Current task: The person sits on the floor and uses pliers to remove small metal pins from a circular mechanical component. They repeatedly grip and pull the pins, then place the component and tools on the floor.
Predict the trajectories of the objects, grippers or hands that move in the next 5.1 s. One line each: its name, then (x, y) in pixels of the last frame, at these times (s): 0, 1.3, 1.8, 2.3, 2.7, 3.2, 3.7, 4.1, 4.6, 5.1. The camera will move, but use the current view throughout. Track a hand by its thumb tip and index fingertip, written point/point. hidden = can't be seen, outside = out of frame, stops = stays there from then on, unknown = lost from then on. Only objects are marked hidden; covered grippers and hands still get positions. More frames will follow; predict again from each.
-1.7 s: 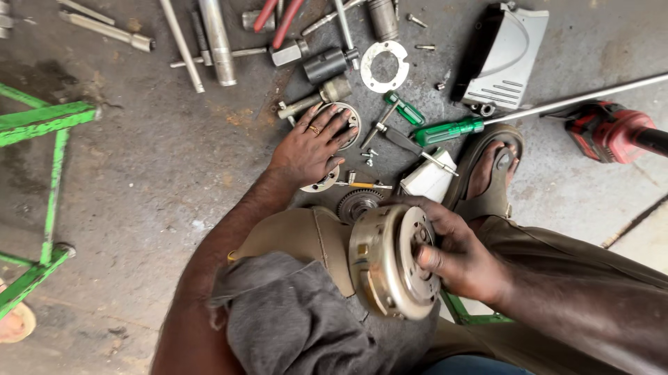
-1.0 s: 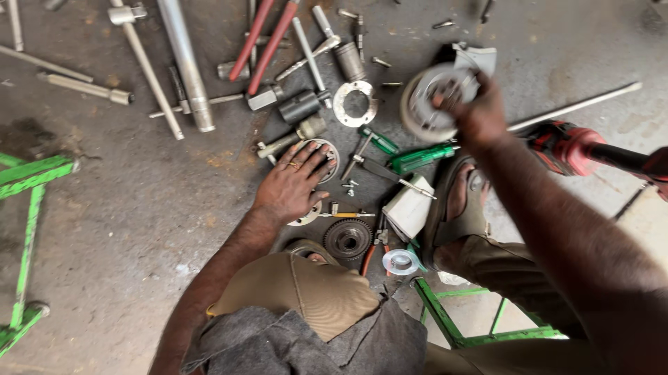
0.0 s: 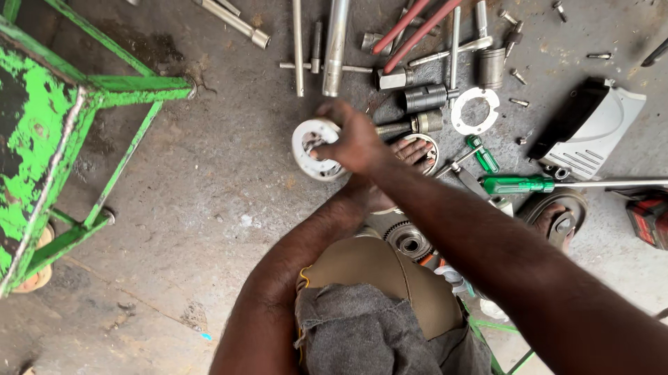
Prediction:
steel flywheel rotor drum: (319, 149) (310, 161) stops
long steel T-handle wrench: hidden hidden hidden hidden hidden hidden outside outside outside (476, 218)
left hand: (425, 193)/(435, 147) (414, 218)/(436, 166) (412, 223)/(430, 170) (407, 223)/(424, 170) (402, 220)/(418, 169) (407, 220)/(424, 167) (405, 215)/(420, 162) (405, 213)/(423, 159) (405, 217)/(422, 167) (401, 218)/(413, 168)
right hand: (309, 155)/(315, 110) (564, 159)/(561, 152) (532, 215)/(530, 198) (503, 211)/(505, 193) (454, 191)/(453, 180) (445, 113)/(451, 92) outside outside outside (487, 250)/(486, 241)

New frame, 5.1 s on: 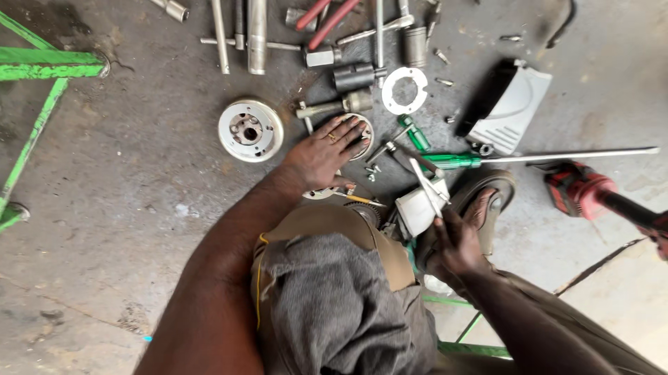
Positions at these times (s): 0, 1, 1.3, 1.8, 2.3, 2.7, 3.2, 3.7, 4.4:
long steel T-handle wrench: (426, 187) (415, 181) (414, 184) (415, 182) (413, 184) (410, 186) (419, 189) (418, 190) (411, 182)
right hand: (436, 218)/(436, 210) (427, 203)/(433, 212) (429, 203)/(430, 205) (432, 202)/(434, 210) (431, 206)/(437, 213) (424, 207)/(432, 215) (430, 205)/(432, 209) (431, 215)/(435, 208) (428, 208)/(436, 217)

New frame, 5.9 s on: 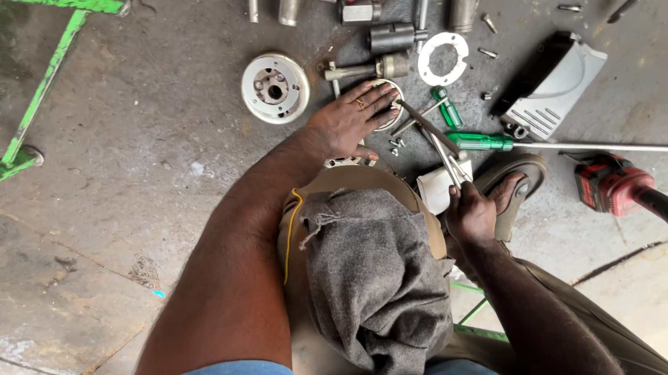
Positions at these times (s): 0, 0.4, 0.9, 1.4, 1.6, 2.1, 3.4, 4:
starter clutch ring with rollers: (380, 104) (380, 104) (380, 104) (380, 104) (380, 104) (396, 100) (399, 108) (410, 253)
long steel T-handle wrench: (443, 154) (532, 71) (522, 51) stops
left hand: (376, 162)/(398, 106) (380, 162)/(401, 105) (391, 164)/(410, 105) (395, 165)/(414, 109) (395, 164)/(413, 108) (394, 166)/(414, 106) (381, 154)/(367, 93) (283, 304)/(212, 290)
right hand: (452, 184)/(458, 195) (525, 120)/(519, 122) (400, 100)/(402, 87) (403, 105)/(400, 90) (399, 101)/(396, 89) (403, 100)/(400, 81) (402, 103)/(396, 99) (449, 144)/(400, 116)

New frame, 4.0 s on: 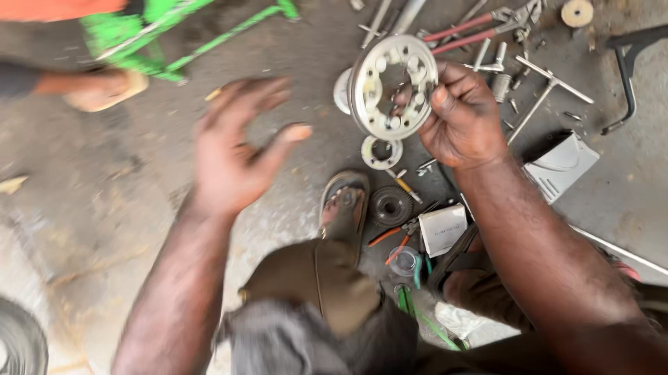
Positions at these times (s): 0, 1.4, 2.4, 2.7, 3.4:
starter clutch ring with rollers: (394, 87) outside outside outside (393, 361)
grey cloth rag: (313, 339) (303, 280) (262, 364) stops
left hand: (305, 134)/(281, 86) (279, 322)/(275, 306) outside/(333, 267) outside/(333, 289) (322, 283)/(401, 251)
right hand: (437, 92)/(415, 75) (476, 374)/(458, 313) (446, 306)/(403, 278) (426, 291)/(400, 264) (421, 291)/(399, 264)

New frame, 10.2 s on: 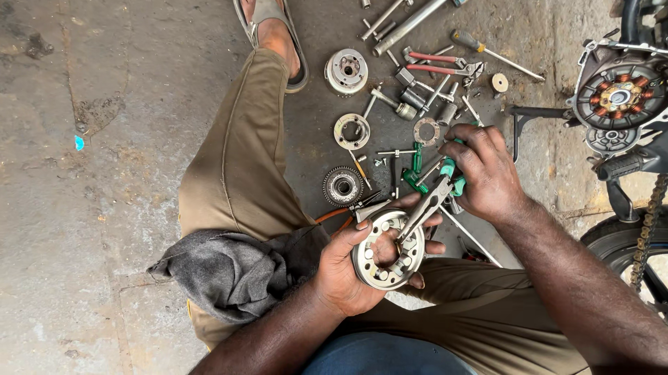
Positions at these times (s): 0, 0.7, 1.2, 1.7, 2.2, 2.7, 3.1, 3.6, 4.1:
starter clutch ring with rollers: (388, 249) (391, 254) (394, 259) (391, 253) (394, 255) (397, 259) (397, 260) (395, 258) (392, 255)
green-handled long-nose pliers: (437, 193) (444, 196) (448, 207) (446, 210) (451, 219) (439, 222) (441, 222) (440, 224) (435, 224)
left hand: (361, 221)/(417, 196) (367, 220)/(424, 205) (373, 221)/(428, 220) (371, 220)/(422, 204) (370, 228)/(421, 203) (372, 220)/(430, 215) (372, 219)/(431, 223) (376, 220)/(430, 216) (371, 223)/(420, 207)
right hand: (446, 178)/(446, 146) (454, 174)/(450, 150) (448, 176)/(453, 163) (452, 188)/(455, 176) (471, 224)/(465, 191) (460, 211)/(446, 180) (463, 197)/(448, 179) (463, 205)/(447, 184) (459, 222)/(449, 194)

